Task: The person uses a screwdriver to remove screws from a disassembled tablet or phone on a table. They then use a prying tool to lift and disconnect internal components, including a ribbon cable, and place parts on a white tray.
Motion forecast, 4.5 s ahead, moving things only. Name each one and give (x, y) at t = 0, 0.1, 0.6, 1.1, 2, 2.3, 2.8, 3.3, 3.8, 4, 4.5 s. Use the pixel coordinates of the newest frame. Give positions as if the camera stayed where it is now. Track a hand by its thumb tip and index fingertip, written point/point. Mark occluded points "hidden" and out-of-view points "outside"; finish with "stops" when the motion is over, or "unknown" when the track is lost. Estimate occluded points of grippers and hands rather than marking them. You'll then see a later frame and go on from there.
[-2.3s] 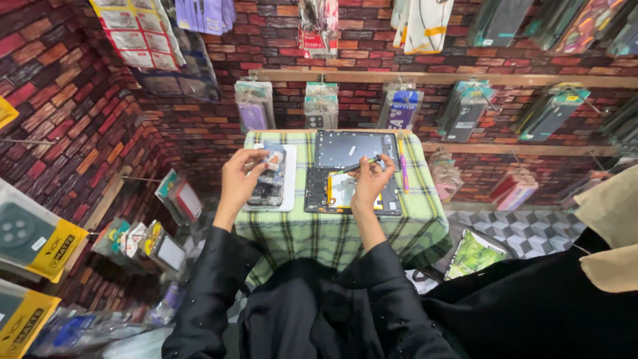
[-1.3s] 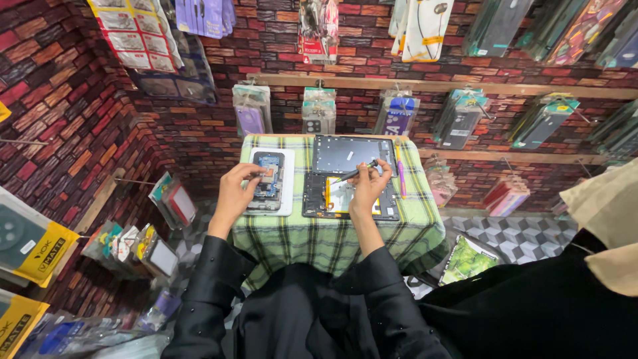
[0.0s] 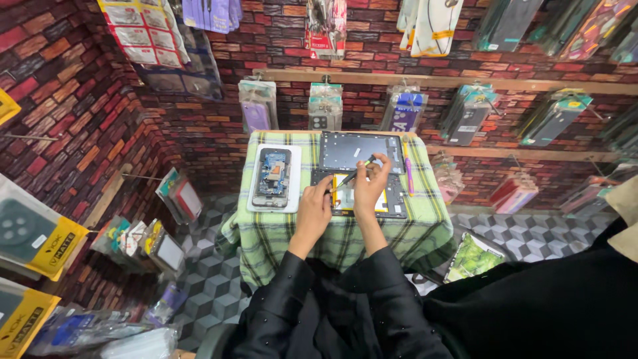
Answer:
blue circuit board: (273, 173) (273, 173) (273, 173) (273, 173) (276, 172) (285, 177) (317, 190) stops
left hand: (326, 197)/(331, 176) (326, 197)/(331, 176) (319, 199)/(323, 184) (285, 192)/(277, 184) (281, 186)/(275, 184) (295, 193)/(287, 189) (327, 214)/(319, 209) (325, 211)/(320, 208) (331, 213)/(324, 210) stops

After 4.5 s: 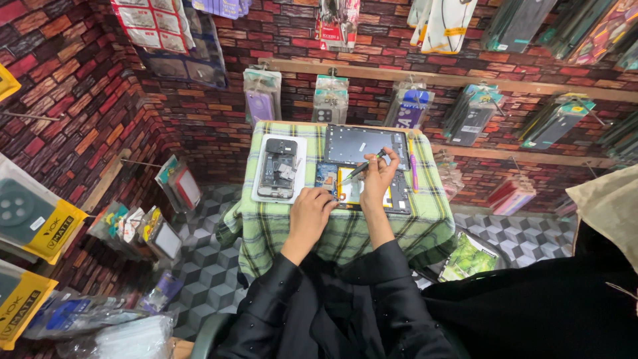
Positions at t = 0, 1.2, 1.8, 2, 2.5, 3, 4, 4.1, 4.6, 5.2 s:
black and green screwdriver: (361, 168) (362, 166) (364, 167) (372, 165) (346, 186) stops
left hand: (335, 203)/(331, 200) (329, 202)/(331, 188) (328, 196)/(329, 181) stops
right hand: (373, 156)/(384, 149) (372, 157)/(383, 149) (378, 159)/(389, 153) (373, 157)/(376, 150) (343, 188)/(342, 182) stops

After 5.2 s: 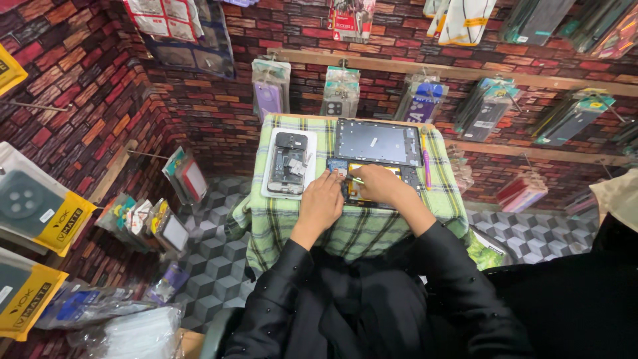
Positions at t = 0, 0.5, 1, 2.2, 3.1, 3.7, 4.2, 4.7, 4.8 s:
black and green screwdriver: (355, 179) (370, 184) (362, 189) (362, 188) (358, 195) (366, 195) stops
right hand: (359, 188)/(350, 176) (363, 188)/(354, 178) (363, 194)/(352, 182) (361, 192)/(359, 187) (366, 196)/(352, 186) (366, 197)/(357, 188) (365, 201)/(355, 191) stops

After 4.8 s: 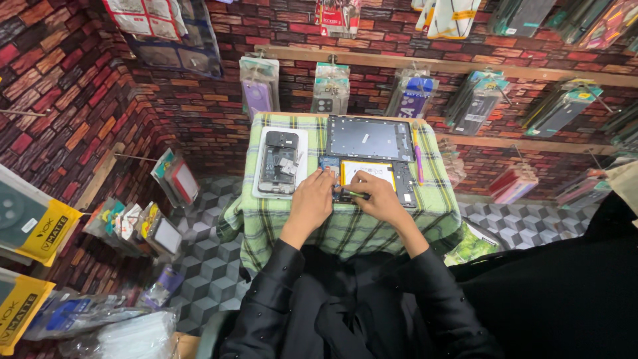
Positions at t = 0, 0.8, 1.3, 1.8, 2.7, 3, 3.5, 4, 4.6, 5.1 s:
left hand: (329, 189)/(333, 179) (331, 189)/(333, 178) (332, 191)/(333, 178) (331, 188)/(332, 174) (298, 178)/(297, 162) (304, 175)/(302, 165) (317, 177)/(315, 167) (338, 201)/(336, 190) stops

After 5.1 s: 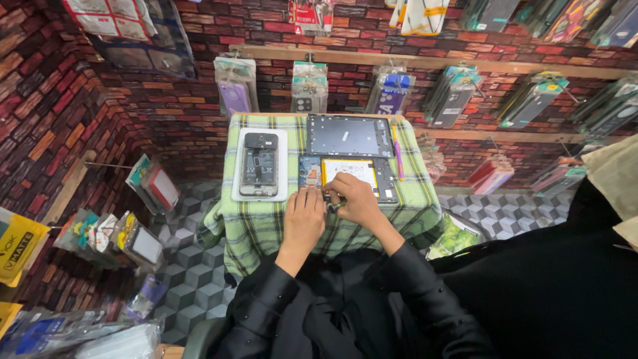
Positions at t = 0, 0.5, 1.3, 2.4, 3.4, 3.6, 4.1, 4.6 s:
black and green screwdriver: (336, 205) (336, 208) hidden (321, 187) (322, 190) (324, 190) (329, 198) (330, 200)
right hand: (334, 194)/(327, 190) (331, 196)/(320, 186) (272, 331)/(266, 321) (321, 187)/(327, 182) (319, 184)/(328, 185) (321, 188)/(327, 185) (326, 201)/(324, 193) (324, 203)/(323, 195)

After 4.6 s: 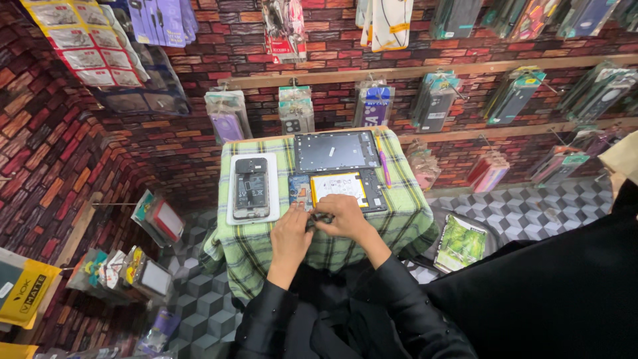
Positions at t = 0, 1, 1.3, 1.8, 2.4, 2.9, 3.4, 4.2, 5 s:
black and green screwdriver: (322, 216) (320, 221) (320, 219) (319, 212) (316, 209) (314, 201) (314, 201) (318, 203) (317, 209)
left hand: (312, 229)/(307, 212) (310, 226)/(303, 212) (310, 227)/(304, 208) (314, 226)/(306, 207) (318, 227)/(306, 209) (320, 228)/(307, 209) (319, 233)/(308, 213) (300, 214)/(302, 203) (305, 204)/(309, 196)
right hand: (317, 220)/(315, 212) (315, 227)/(315, 216) (314, 225)/(316, 215) (313, 216)/(313, 208) (316, 211)/(309, 199) (309, 200)/(311, 195) (312, 204)/(306, 190) (322, 202)/(316, 190) (322, 208)/(316, 199)

